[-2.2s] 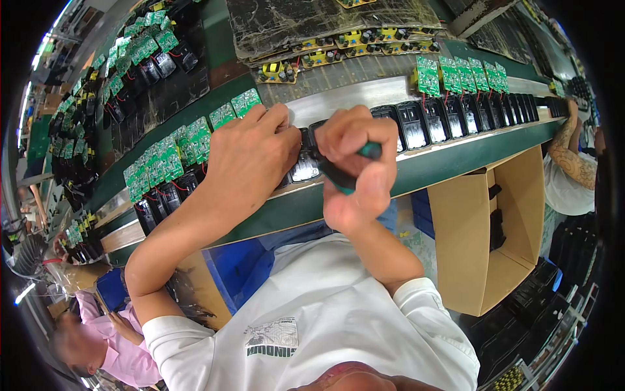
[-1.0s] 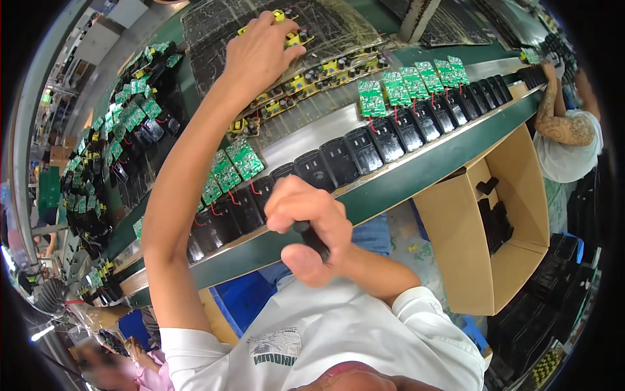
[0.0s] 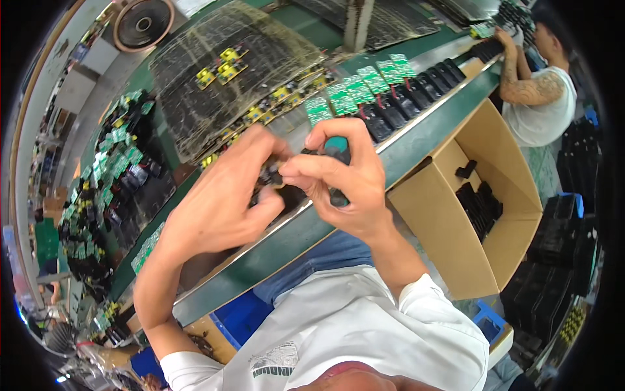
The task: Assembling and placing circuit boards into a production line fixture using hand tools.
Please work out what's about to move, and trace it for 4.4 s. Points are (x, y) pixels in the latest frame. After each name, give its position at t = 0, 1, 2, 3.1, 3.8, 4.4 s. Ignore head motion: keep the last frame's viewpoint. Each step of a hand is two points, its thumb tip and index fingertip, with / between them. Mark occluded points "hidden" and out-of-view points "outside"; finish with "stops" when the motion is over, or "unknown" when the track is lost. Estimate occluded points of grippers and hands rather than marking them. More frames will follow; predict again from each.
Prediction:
green-handled cutting pliers: (337, 168) (279, 207) (259, 202) (285, 224) (274, 207) (274, 209)
green and yellow circuit board: (272, 175) (236, 217) hidden hidden hidden hidden
left hand: (274, 193)/(284, 164) (246, 219)/(246, 205) (248, 217)/(247, 209) (253, 204)/(250, 207) (252, 205)/(250, 207) (255, 203)/(246, 200)
right hand: (294, 172)/(291, 164) (291, 179)/(275, 187) (269, 180)/(262, 185) (308, 224)/(294, 214) (278, 200)/(274, 194) (274, 198)/(268, 200)

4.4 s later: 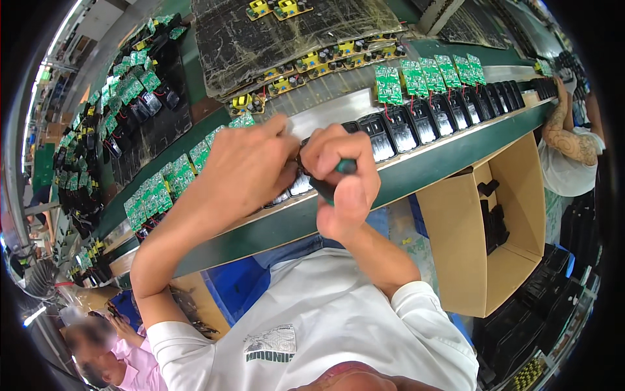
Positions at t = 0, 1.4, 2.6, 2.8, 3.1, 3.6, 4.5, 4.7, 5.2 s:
green-handled cutting pliers: (326, 180) (391, 160) (370, 174) (364, 188) (362, 194) (346, 160) (368, 196) stops
green and yellow circuit board: (291, 9) (335, 171) (277, 158) (287, 159) (289, 165) (291, 158) (294, 146) (293, 141) hidden
left hand: (287, 161)/(278, 155) (316, 189)/(370, 90) (286, 167)/(294, 155) (290, 166)/(301, 152) (296, 165)/(305, 150) (299, 168)/(300, 156) (300, 157)/(300, 155) (304, 153)/(305, 151) (305, 146)/(300, 152)
right hand: (332, 167)/(320, 165) (351, 187)/(339, 164) (400, 158)/(361, 154) (394, 181)/(362, 173) (376, 189)/(357, 185) (369, 136)/(352, 136) (393, 198)/(374, 184) stops

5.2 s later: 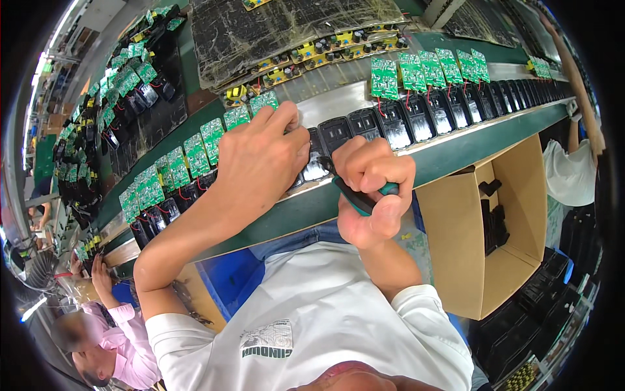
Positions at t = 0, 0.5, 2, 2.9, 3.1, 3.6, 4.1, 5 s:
green-handled cutting pliers: (356, 194) (357, 193) (359, 178) (411, 133) (407, 136) (398, 132) (401, 136) (386, 180)
green and yellow circuit board: (256, 3) (256, 3) (256, 3) (316, 108) (302, 135) (267, 138) (299, 159) hidden
left hand: (297, 140)/(292, 145) (296, 142)/(294, 144) (307, 44)/(296, 25) (322, 136)/(332, 24) (306, 164)/(348, 55) (304, 164)/(327, 100) (311, 149)/(323, 138) (314, 149)/(319, 133)
right hand: (380, 198)/(362, 183) (385, 201)/(366, 184) (368, 181)/(350, 166) (337, 132)/(349, 94) (338, 132)/(343, 116) (345, 147)/(352, 138) (436, 106)/(400, 78) (405, 178)/(386, 172)

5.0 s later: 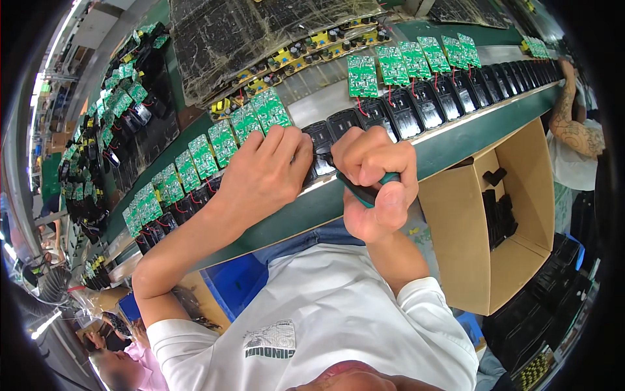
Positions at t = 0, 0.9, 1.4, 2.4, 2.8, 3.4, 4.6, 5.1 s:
green-handled cutting pliers: (361, 187) (340, 157) (374, 189) (373, 189) (356, 150) (356, 170) (438, 123) (415, 141)
green and yellow circuit board: hidden hidden (291, 133) hidden hidden (318, 99) (292, 93) (292, 93)
green and yellow circuit board: outside outside outside outside outside outside (368, 130) (361, 139)
left hand: (299, 156)/(302, 140) (300, 153)/(304, 141) (303, 144)/(306, 140) (307, 136)/(302, 139) (306, 140)/(301, 139) (314, 116)/(305, 97) (350, 161)/(339, 123) (357, 137)/(362, 128)
right hand: (381, 184)/(363, 178) (355, 127)/(344, 131) (423, 199)/(392, 181) (418, 196)/(393, 180) (384, 124)/(366, 121) (386, 157)/(367, 153) (408, 110)/(401, 109) (447, 113)/(422, 70)

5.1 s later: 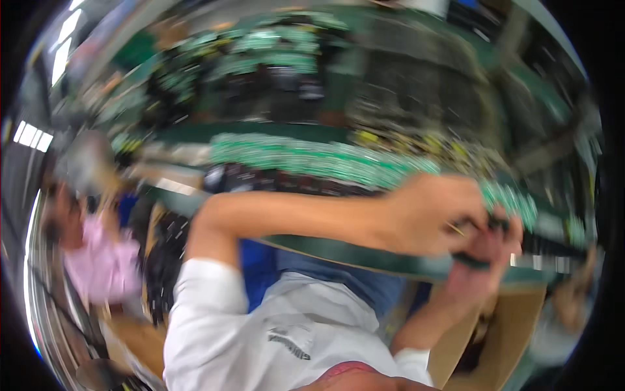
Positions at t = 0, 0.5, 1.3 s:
green and yellow circuit board: (459, 229) (427, 208) (428, 211)
left hand: (460, 226)/(469, 223) (419, 214)/(429, 210) (422, 215)/(429, 208)
right hand: (505, 242)/(506, 212) (498, 263)/(481, 248) (487, 256)/(474, 245)

